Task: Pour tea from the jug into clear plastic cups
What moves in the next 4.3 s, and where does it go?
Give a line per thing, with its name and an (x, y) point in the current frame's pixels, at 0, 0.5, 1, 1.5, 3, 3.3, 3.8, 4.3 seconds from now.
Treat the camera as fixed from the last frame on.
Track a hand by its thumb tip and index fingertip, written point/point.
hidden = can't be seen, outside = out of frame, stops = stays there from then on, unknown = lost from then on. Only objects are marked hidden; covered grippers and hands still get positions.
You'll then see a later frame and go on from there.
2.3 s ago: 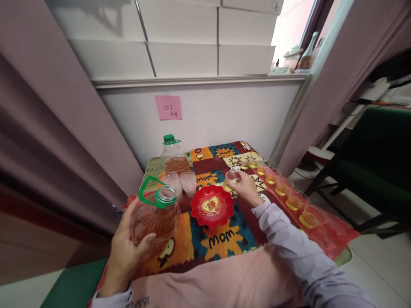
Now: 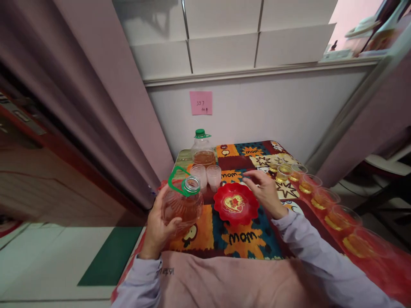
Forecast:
open tea jug with pink label and green handle: (183, 204) (182, 203) (183, 204) (183, 206) (189, 202) (196, 204) (191, 201) (194, 201)
clear plastic cup: hidden hidden (200, 173) (216, 158) (237, 198) stops
left hand: (180, 216)/(169, 184) (178, 218)/(167, 186) (179, 218)/(168, 186) (179, 217)/(167, 186) (187, 214)/(174, 183) (197, 217)/(182, 185) (189, 212)/(176, 183) (194, 212)/(180, 182)
right hand: (243, 178)/(242, 177) (202, 178)/(197, 172) (201, 176)/(201, 178) (223, 160)/(220, 162) (237, 196)/(245, 180) (197, 234)/(210, 191) (236, 226)/(234, 217) (249, 221)/(247, 222)

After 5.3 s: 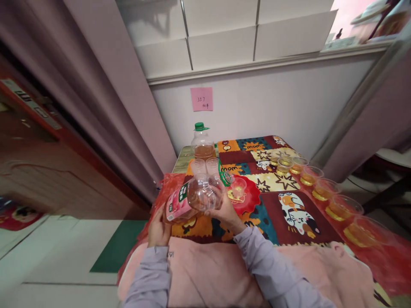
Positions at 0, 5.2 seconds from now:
right hand: (204, 213)/(214, 179) (217, 193)/(217, 182)

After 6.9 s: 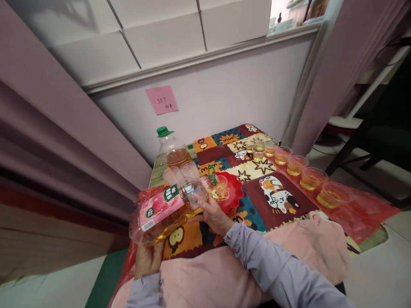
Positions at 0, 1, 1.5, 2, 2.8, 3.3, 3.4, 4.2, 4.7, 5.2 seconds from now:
open tea jug with pink label and green handle: (171, 210) (172, 210) (172, 211) (172, 211) (172, 211) (175, 211) (177, 208) (163, 213) (154, 216) (156, 217)
right hand: (197, 201)/(197, 190) (197, 202)/(197, 190) (197, 201)/(197, 189) (197, 202)/(197, 190) (197, 202)/(197, 190) (190, 209)/(198, 181) (187, 212)/(196, 182) (150, 244)/(172, 185) (205, 193)/(203, 173) (215, 191)/(216, 171)

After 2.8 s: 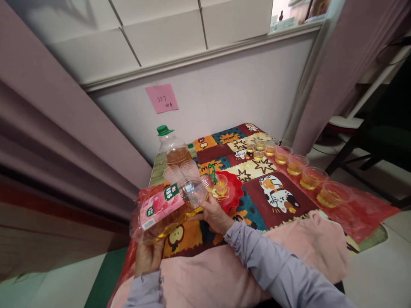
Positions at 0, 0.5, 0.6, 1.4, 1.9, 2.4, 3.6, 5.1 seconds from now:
open tea jug with pink label and green handle: (172, 210) (175, 209) (177, 207) (163, 211) (154, 215) (156, 216) (158, 215) (159, 214)
clear plastic cup: (220, 187) (220, 187) (220, 187) (220, 187) (215, 186) (220, 184) (268, 153) (271, 160)
right hand: (197, 201)/(197, 189) (190, 208)/(198, 180) (187, 211)/(196, 181) (150, 242)/(172, 184) (206, 192)/(203, 172) (215, 191)/(217, 170) (265, 158)/(272, 141) (193, 172)/(194, 174)

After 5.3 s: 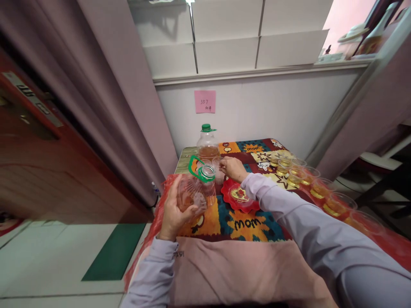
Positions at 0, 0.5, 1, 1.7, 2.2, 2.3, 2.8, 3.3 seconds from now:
open tea jug with pink label and green handle: (196, 192) (197, 191) (199, 191) (200, 190) (203, 191) stops
clear plastic cup: (219, 169) (236, 166) (244, 189) (243, 188) stops
left hand: (196, 206)/(181, 176) (197, 204)/(181, 175) (200, 201)/(183, 174) (201, 200)/(184, 174) (205, 202)/(187, 174) (204, 202)/(186, 174) (206, 204)/(187, 174) (202, 203)/(184, 175)
right hand: (221, 168)/(220, 169) (237, 169)/(238, 170) (248, 191)/(244, 182) (249, 193)/(255, 179) (240, 190)/(247, 177) stops

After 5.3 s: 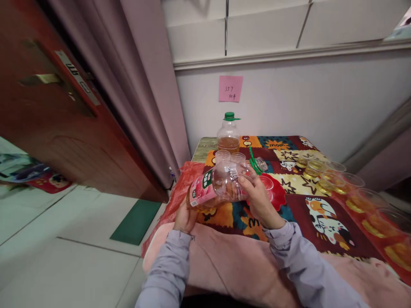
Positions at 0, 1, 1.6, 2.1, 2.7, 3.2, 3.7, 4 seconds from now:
open tea jug with pink label and green handle: (222, 184) (207, 184) (210, 183) stops
left hand: (193, 192)/(199, 187) (186, 193)/(187, 186) (187, 189)/(189, 183) (186, 196)/(188, 184) stops
right hand: (239, 175)/(237, 168) (241, 175)/(233, 162) (248, 175)/(239, 164) stops

